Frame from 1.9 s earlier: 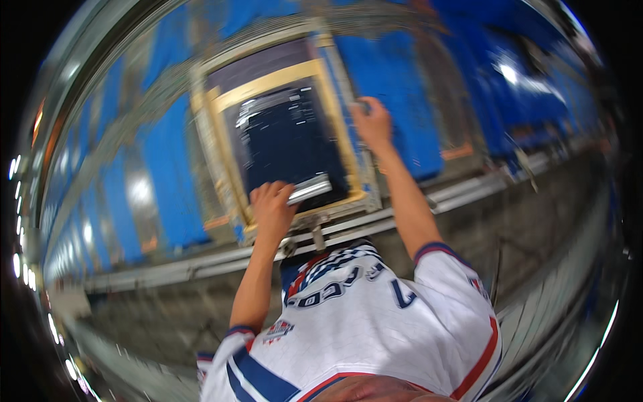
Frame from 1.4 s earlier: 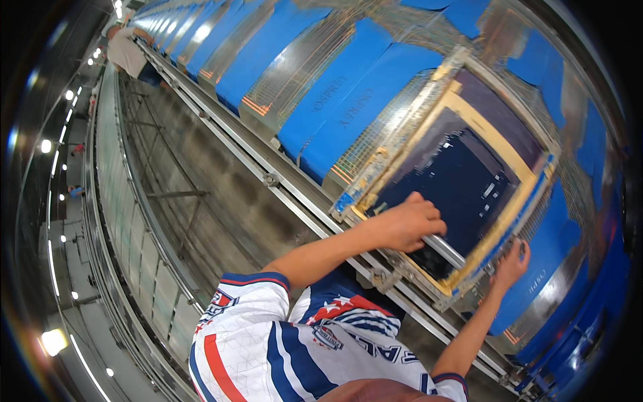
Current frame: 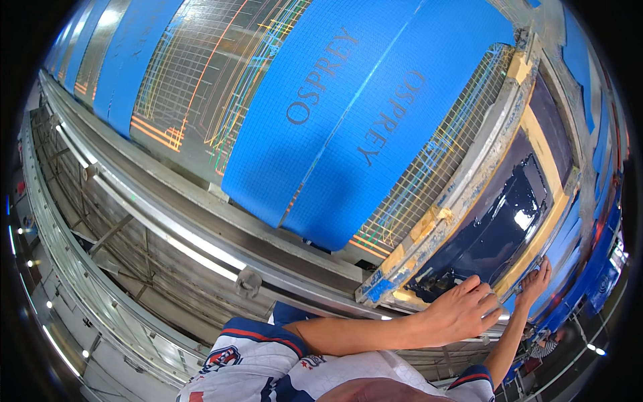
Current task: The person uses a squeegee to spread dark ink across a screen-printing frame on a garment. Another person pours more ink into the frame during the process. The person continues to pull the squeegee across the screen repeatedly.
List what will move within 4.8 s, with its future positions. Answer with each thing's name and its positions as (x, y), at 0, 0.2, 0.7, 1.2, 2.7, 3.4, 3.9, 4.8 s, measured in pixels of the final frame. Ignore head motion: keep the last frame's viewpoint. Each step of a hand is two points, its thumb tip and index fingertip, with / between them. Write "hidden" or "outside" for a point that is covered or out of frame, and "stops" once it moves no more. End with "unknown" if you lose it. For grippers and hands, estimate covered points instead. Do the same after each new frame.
screen-printing frame with yellow tape: (494, 206) (484, 189) (518, 200) (568, 213) (568, 213) (568, 213) (568, 213) (497, 85)
metal-handled squeegee: (482, 310) (482, 300) (470, 261) (539, 145) (482, 235) (546, 108) (513, 185) (468, 175)
left hand: (478, 317)/(485, 307) (474, 301)/(476, 296) (453, 260)/(469, 253) (529, 148)/(535, 133) (462, 228)/(483, 221) (532, 104)/(536, 93) (503, 174)/(511, 169) (436, 166)/(465, 158)
right hand: (545, 262)/(542, 257) (539, 251)/(537, 246) (532, 232)/(532, 231) (537, 166)/(540, 159) (487, 243)/(495, 233) (547, 129)/(549, 123) (516, 195)/(523, 188) (547, 161)/(538, 164)

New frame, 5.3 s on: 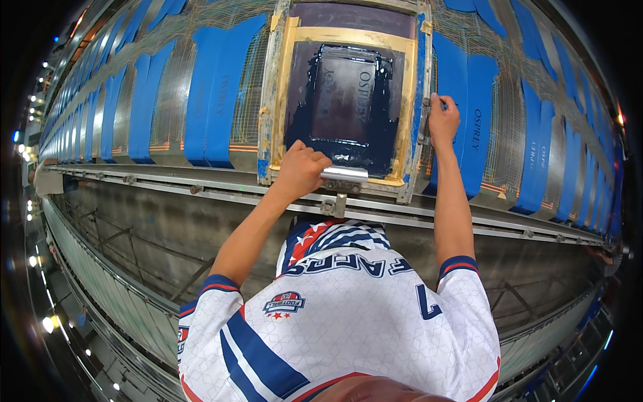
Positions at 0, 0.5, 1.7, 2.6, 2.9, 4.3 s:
metal-handled squeegee: (335, 174) (347, 76) (355, 63) (349, 129) (356, 60) (338, 150)
left hand: (324, 175)/(326, 167) (338, 85)/(336, 76) (343, 73)/(341, 63) (332, 130)/(334, 121) (344, 68)/(341, 59) (312, 154)/(320, 140)
right hand: (432, 95)/(432, 101) (410, 82)/(416, 82) (365, 76)/(368, 69) (364, 135)/(365, 126) (367, 72)/(370, 66) (432, 91)/(433, 99)

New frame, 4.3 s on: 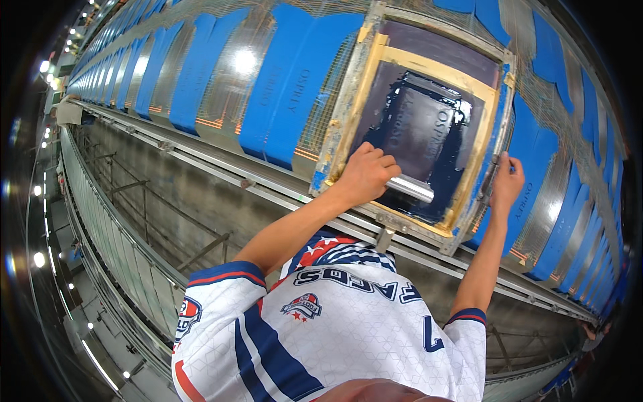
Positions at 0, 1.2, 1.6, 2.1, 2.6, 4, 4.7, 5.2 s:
screen-printing frame with yellow tape: (422, 126) (292, 84) (292, 84) (292, 84) (292, 84) (292, 84) (317, 89) (225, 71)
metal-handled squeegee: (400, 186) (304, 64) (306, 67) (293, 107) (317, 49) (293, 106) (280, 136) (197, 109)
left hand: (373, 181)/(386, 171) (295, 71)/(292, 62) (297, 72)/(293, 66) (279, 107)/(280, 100) (306, 58)/(306, 48) (283, 106)/(283, 101) (268, 137)/(271, 128) (195, 112)/(193, 108)
right hand: (496, 151)/(494, 157) (333, 62)/(347, 58) (314, 77)/(320, 72) (305, 115)/(305, 106) (323, 60)/(328, 54) (304, 113)/(304, 105) (396, 96)/(401, 106) (274, 64)/(282, 71)

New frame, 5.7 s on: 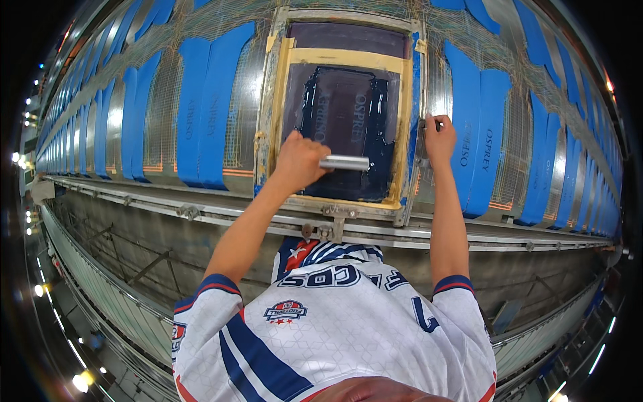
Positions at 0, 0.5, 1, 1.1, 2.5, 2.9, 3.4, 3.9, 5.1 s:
screen-printing frame with yellow tape: (344, 113) (342, 115) (342, 115) (342, 115) (342, 115) (342, 115) (343, 112) (316, 99) (214, 112)
metal-handled squeegee: (335, 162) (350, 76) (343, 177) (343, 170) (354, 73) (354, 81) (340, 170) (303, 163) (214, 89)
left hand: (329, 166)/(325, 159) (342, 86)/(335, 77) (324, 175)/(327, 171) (325, 170)/(327, 165) (343, 83)/(339, 73) (344, 93)/(338, 83) (329, 173)/(330, 162) (291, 166)/(290, 159) (210, 98)/(205, 89)
right hand: (427, 114)/(430, 121) (358, 85)/(367, 77) (358, 182)/(355, 171) (360, 175)/(357, 165) (364, 85)/(370, 77) (362, 95)/(366, 89) (422, 120)/(433, 115) (415, 99)/(414, 110) (240, 79)/(252, 71)

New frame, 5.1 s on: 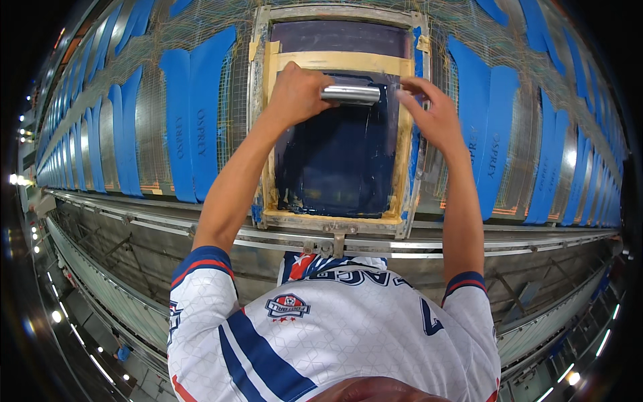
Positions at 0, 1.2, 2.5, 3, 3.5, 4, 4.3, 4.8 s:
screen-printing frame with yellow tape: (339, 123) (339, 123) (339, 123) (339, 123) (340, 109) (222, 117) (227, 119) (210, 126)
metal-handled squeegee: (342, 94) (346, 73) (347, 78) (337, 189) (328, 189) (203, 184) (208, 191) (199, 90)
left hand: (334, 105)/(327, 92) (338, 85)/(333, 72) (340, 90)/(334, 80) (328, 192)/(336, 173) (313, 193)/(315, 183) (201, 186)/(197, 183) (207, 195)/(201, 189) (198, 101)/(193, 93)
right hand: (401, 97)/(405, 87) (357, 85)/(363, 75) (357, 91)/(363, 82) (399, 136)/(417, 119) (442, 107)/(442, 116) (286, 97)/(296, 101) (287, 100)/(299, 103) (211, 91)/(226, 75)

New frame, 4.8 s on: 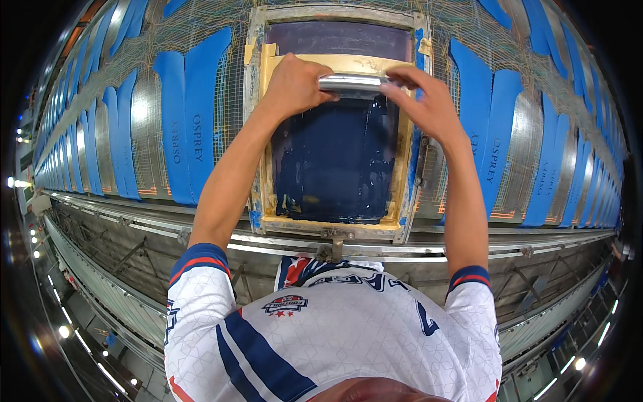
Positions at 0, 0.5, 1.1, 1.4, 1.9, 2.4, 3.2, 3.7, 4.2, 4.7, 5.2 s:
screen-printing frame with yellow tape: (337, 126) (337, 126) (337, 126) (337, 126) (337, 126) (337, 126) (339, 118) (246, 116) (212, 128) stops
metal-handled squeegee: (347, 82) (339, 162) (344, 70) (346, 82) (342, 170) (348, 79) (339, 193) (237, 179) (208, 200) (203, 106) (198, 180)
left hand: (335, 96)/(328, 83) (327, 163)/(324, 158) (337, 81)/(331, 68) (338, 94)/(334, 81) (329, 176)/(326, 166) (341, 91)/(333, 79) (327, 198)/(329, 187) (232, 183)/(229, 176) (204, 204)/(200, 197) (201, 116)/(194, 108) (190, 184)/(193, 178)
right hand: (386, 93)/(393, 78) (356, 169)/(354, 158) (354, 82)/(357, 68) (355, 94)/(360, 81) (355, 178)/(355, 166) (357, 89)/(361, 79) (435, 117)/(440, 119) (334, 103)/(340, 107) (288, 108)/(297, 113) (313, 187)/(322, 176) (321, 205)/(324, 200)

